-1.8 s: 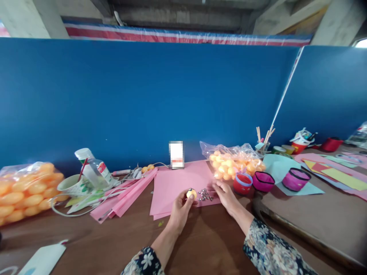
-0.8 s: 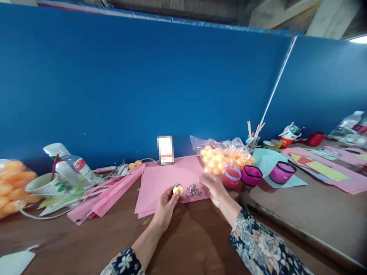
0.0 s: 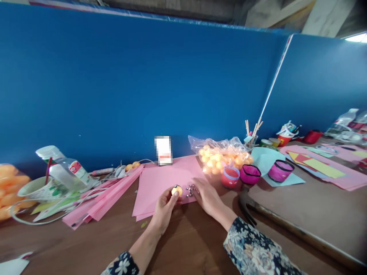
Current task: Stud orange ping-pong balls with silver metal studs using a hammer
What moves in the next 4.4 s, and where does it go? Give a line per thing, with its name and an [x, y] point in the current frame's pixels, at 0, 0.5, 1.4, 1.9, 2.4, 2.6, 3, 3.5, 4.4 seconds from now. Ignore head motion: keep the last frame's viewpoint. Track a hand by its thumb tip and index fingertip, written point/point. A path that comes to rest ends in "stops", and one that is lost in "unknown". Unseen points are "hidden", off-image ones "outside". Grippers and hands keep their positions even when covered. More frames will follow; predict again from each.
orange ping-pong ball with silver studs: [177, 192] [177, 191] [178, 192] [177, 192] [184, 197] [183, 197] [181, 196] [181, 195] [177, 192]
left hand: [179, 191]/[180, 187] [178, 192]/[180, 187] [179, 192]/[180, 187] [180, 192]/[180, 187] [186, 202]/[184, 190] [184, 201]/[183, 192] [183, 199]/[182, 193] [183, 197]/[183, 192] [179, 194]/[179, 188]
right hand: [193, 190]/[190, 181] [198, 187]/[192, 185] [193, 191]/[189, 187] [199, 183]/[197, 181] [205, 192]/[205, 188] [206, 187]/[204, 186] [209, 185]/[204, 185] [208, 186]/[203, 185] [197, 188]/[194, 188]

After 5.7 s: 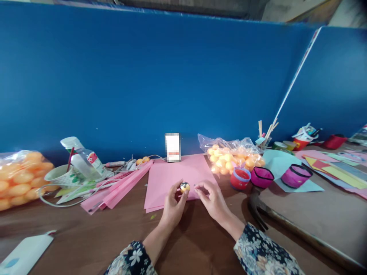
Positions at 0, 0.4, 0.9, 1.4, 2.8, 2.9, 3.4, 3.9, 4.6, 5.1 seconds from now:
left hand: [187, 190]/[183, 180] [188, 191]/[185, 180] [189, 192]/[185, 181] [191, 195]/[187, 183] [191, 196]/[188, 184] [190, 196]/[188, 184] [190, 196]/[187, 184] [190, 197]/[188, 185] [189, 198]/[188, 185] [188, 198]/[187, 186]
right hand: [198, 189]/[196, 190] [194, 192]/[193, 194] [194, 191]/[193, 192] [193, 191]/[192, 192] [192, 192]/[192, 194] stops

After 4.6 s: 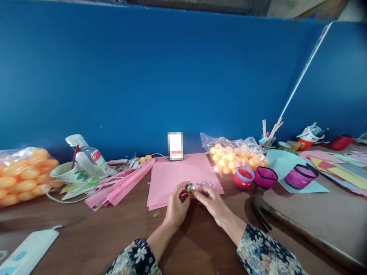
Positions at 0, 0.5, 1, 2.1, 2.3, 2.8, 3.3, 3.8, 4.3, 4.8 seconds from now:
right hand: [194, 192]/[195, 196] [194, 192]/[195, 195] [193, 192]/[195, 195] [193, 193]/[194, 196] [193, 193]/[195, 196] [193, 193]/[195, 196] [193, 192]/[197, 191] [195, 193]/[196, 189] [195, 195]/[194, 185] [195, 196]/[192, 187]

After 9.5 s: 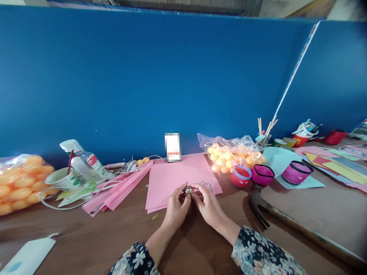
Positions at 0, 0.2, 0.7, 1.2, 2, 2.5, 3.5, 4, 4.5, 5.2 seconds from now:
left hand: [189, 193]/[188, 182] [190, 193]/[188, 182] [190, 192]/[189, 183] [191, 191]/[191, 184] [187, 190]/[190, 191] [186, 189]/[187, 182] [190, 191]/[189, 185] stops
right hand: [194, 194]/[190, 187] [195, 193]/[191, 187] [196, 193]/[191, 186] [196, 192]/[191, 185] [193, 195]/[190, 186] [195, 190]/[194, 181] [195, 192]/[193, 184] [193, 194]/[193, 181] [192, 194]/[192, 185] [192, 195]/[192, 187]

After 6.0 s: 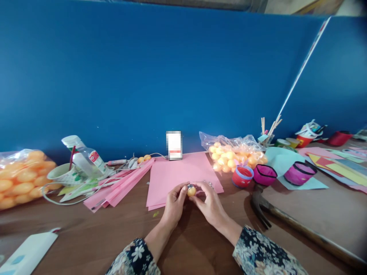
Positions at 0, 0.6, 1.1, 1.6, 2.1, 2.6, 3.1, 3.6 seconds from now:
left hand: [186, 187]/[190, 183] [187, 186]/[190, 181] [187, 186]/[189, 181] [188, 188]/[191, 182] [183, 185]/[185, 179] [181, 184]/[184, 178] [191, 190]/[183, 178] [192, 191]/[186, 181]
right hand: [192, 196]/[192, 185] [194, 192]/[193, 182] [192, 196]/[192, 183] [195, 194]/[192, 185] [207, 181]/[205, 176] [220, 171]/[214, 176] [207, 183]/[203, 178] [202, 187]/[197, 184]

